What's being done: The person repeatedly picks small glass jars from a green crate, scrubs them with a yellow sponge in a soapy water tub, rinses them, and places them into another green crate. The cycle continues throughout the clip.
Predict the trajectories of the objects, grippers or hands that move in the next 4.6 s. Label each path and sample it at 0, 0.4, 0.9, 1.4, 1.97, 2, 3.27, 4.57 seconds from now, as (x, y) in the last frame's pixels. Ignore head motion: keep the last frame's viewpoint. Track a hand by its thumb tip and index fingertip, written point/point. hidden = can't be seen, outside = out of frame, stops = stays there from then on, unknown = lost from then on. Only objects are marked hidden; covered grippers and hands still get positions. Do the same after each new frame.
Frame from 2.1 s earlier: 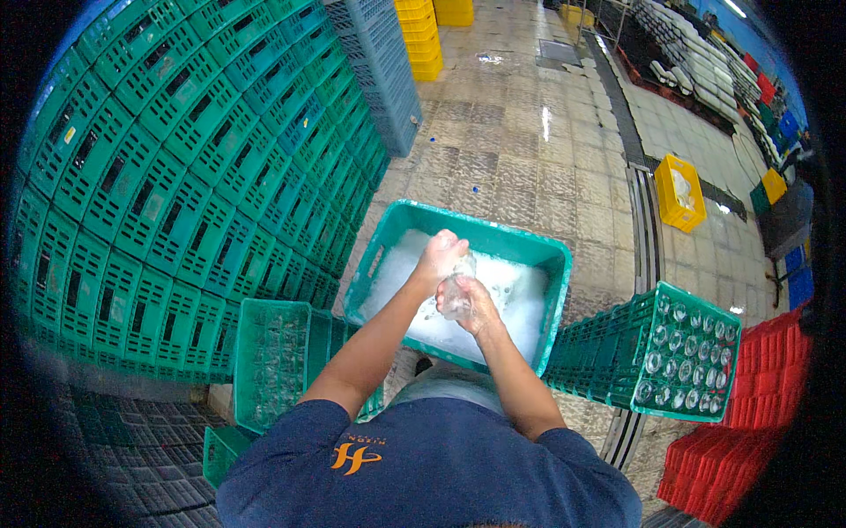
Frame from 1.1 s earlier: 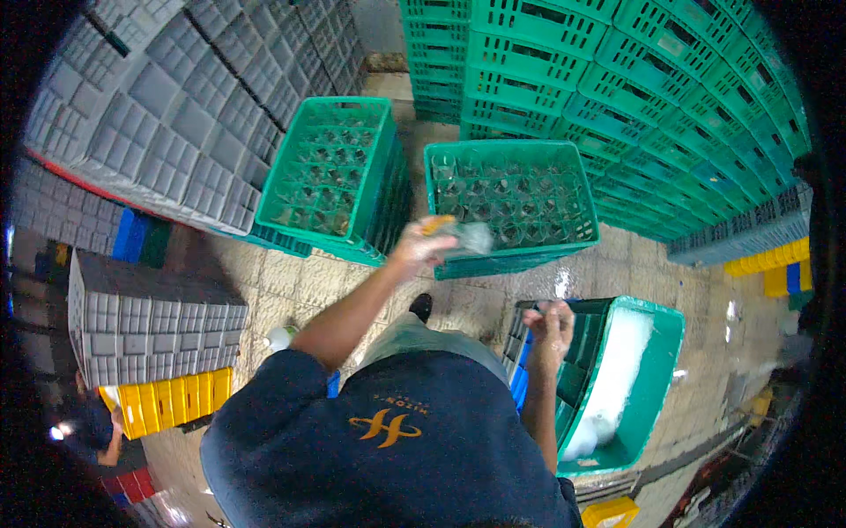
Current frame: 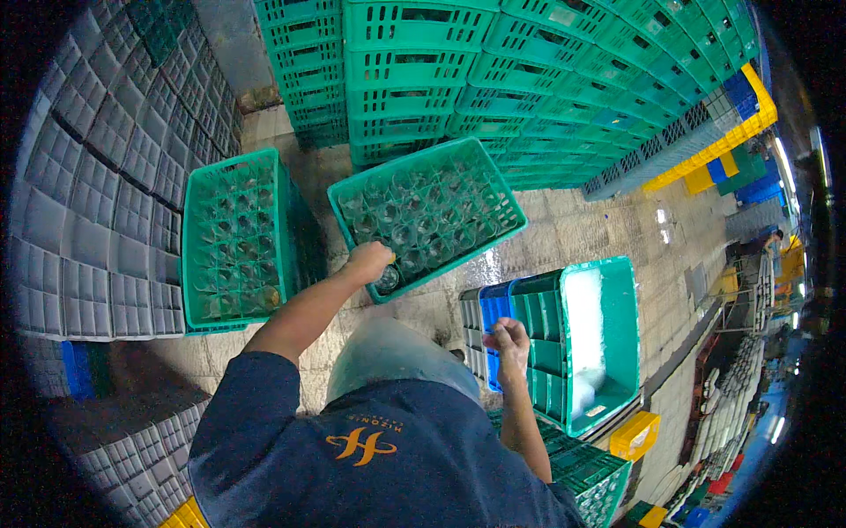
yellow sponge: (379, 235) (381, 221) (622, 280) (639, 328) (650, 372) (651, 371) (592, 320) (621, 363)
clear glass jar: hidden (382, 240) (575, 319) (586, 379) (616, 359) (615, 358) (576, 362) (595, 366)
left hand: (379, 262)/(380, 261) (397, 247)/(392, 238) (617, 303)/(627, 292) (563, 371)/(563, 371) (632, 385)/(643, 375) (633, 386)/(644, 374) (593, 327)/(589, 320) (622, 358)/(620, 356)
right hand: (499, 326)/(499, 323) (490, 314)/(488, 302) (632, 344)/(623, 336) (629, 406)/(624, 399) (652, 368)/(649, 362) (654, 368)/(652, 361) (615, 372)/(617, 370) (623, 367)/(621, 364)

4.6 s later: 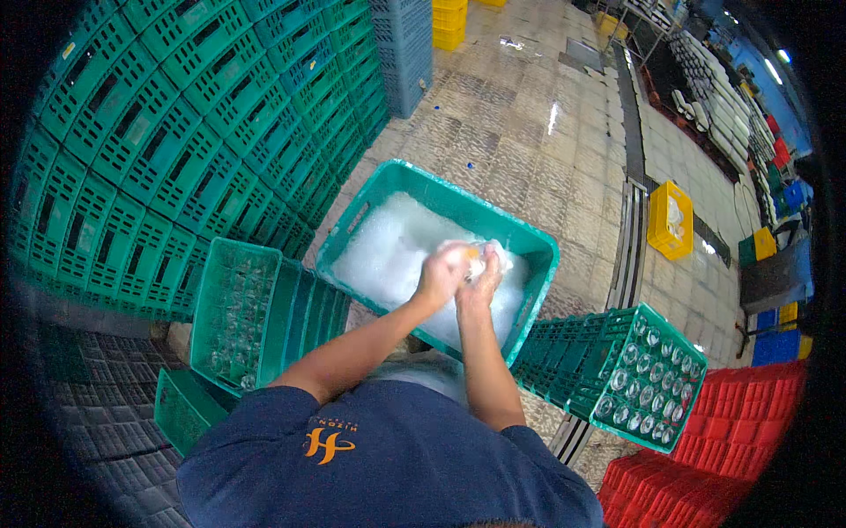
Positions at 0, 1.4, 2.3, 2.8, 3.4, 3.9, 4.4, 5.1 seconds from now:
yellow sponge: (472, 255) (225, 354) (181, 345) (303, 239) (471, 271) (516, 243) (476, 236) (491, 241)
clear glass jar: (486, 263) (236, 369) stops
clear glass jar: hidden hidden (198, 351) (371, 265) (522, 278) (498, 246) (479, 230) (483, 253)
left hand: (464, 252)/(466, 248) (228, 359)/(224, 353) (194, 356)/(188, 346) (329, 247)/(333, 244) (471, 286)/(480, 282) (506, 276)/(516, 248) (476, 273)/(491, 249) (491, 238)/(485, 218)
right hand: (489, 250)/(487, 248) (344, 322)/(350, 321) (231, 338)/(241, 329) (404, 248)/(400, 245) (557, 280)/(546, 275) (522, 227)/(513, 223) (496, 206)/(492, 205) (499, 239)/(490, 231)

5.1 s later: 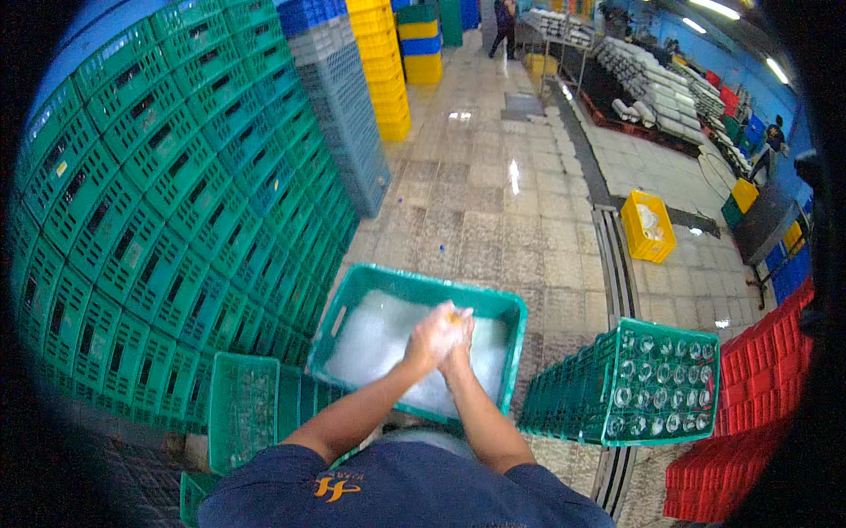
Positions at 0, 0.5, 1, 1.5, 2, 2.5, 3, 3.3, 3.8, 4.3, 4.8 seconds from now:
yellow sponge: (455, 318) (449, 321) (439, 318) (433, 295) (424, 315) (297, 388) (221, 469) (214, 465) (201, 457) (189, 449) (210, 390)
clear glass jar: (456, 330) (446, 333) (448, 328) (437, 329) (435, 321) (315, 377) (230, 467) (240, 465) (239, 465) (239, 465) hidden
clear glass jar: hidden hidden hidden hidden hidden hidden hidden hidden hidden (208, 452) (239, 398)
left hand: (453, 316)/(445, 299) (445, 323)/(444, 313) (437, 318)/(435, 311) (434, 295)/(430, 298) (423, 317)/(421, 313) (311, 389)/(308, 374) (228, 469)/(222, 466) (237, 463)/(236, 460) (237, 458)/(240, 459) (196, 448)/(198, 449) (220, 399)/(223, 390)
right hand: (465, 314)/(458, 309) (458, 305)/(433, 301) (444, 307)/(460, 305) (458, 300)/(427, 299) (446, 304)/(444, 307) (363, 350)/(368, 335) (398, 354)/(407, 345) (412, 352)/(420, 346) (353, 356)/(360, 348) (276, 395)/(278, 388) (285, 399)/(292, 392)

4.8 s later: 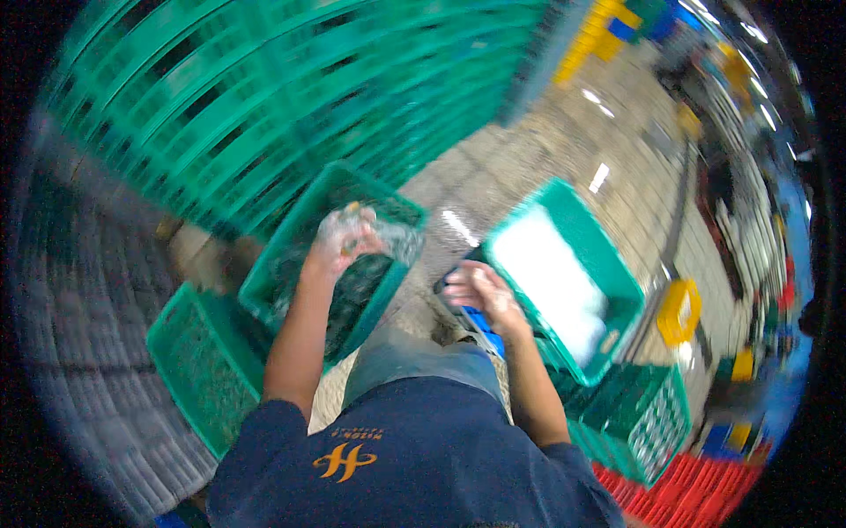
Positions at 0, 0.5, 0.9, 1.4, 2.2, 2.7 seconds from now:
yellow sponge: (350, 211) (577, 259) (557, 299) (580, 293) (621, 280) (598, 267)
clear glass jar: (395, 242) (597, 315) (604, 318) (587, 277) (608, 279) (593, 267)
left hand: (364, 231)/(367, 220) (574, 268)/(574, 262) (557, 307)/(553, 306) (613, 281)/(608, 275) (595, 300)/(614, 285) (585, 295)/(600, 276)
right hand: (473, 274)/(465, 265) (607, 314)/(600, 298) (597, 317)/(606, 312) (575, 283)/(594, 267) (630, 274)/(624, 264) (612, 249)/(607, 248)

